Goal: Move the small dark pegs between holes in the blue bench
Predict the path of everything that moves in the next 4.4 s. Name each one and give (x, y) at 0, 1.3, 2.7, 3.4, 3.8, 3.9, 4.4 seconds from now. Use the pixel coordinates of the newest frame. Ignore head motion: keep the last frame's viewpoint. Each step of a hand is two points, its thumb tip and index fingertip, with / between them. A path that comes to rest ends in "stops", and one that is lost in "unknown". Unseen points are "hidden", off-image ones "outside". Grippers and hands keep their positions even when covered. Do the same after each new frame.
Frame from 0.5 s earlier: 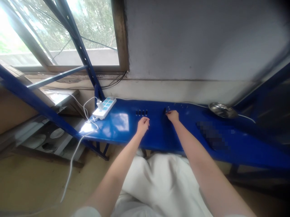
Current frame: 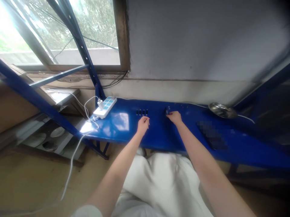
small dark peg: (147, 112) (150, 116) (150, 120) (152, 119) (149, 121) (149, 121) (154, 120)
left hand: (148, 120)/(150, 120) (148, 118)/(145, 113) (147, 117)/(148, 118) stops
right hand: (167, 116)/(167, 116) (151, 117)/(151, 117) (154, 119)/(152, 122) (155, 120)/(154, 119) (151, 122)/(149, 123) (150, 122)/(148, 123) (153, 122)/(153, 121)

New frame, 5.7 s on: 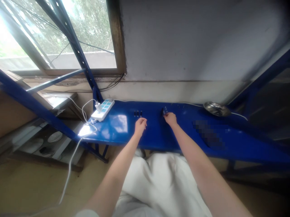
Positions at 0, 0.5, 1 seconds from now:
left hand: (146, 120)/(147, 122) (146, 121)/(147, 122) (145, 118)/(141, 110)
right hand: (165, 116)/(164, 117) (164, 117)/(165, 117) (160, 119)/(158, 119)

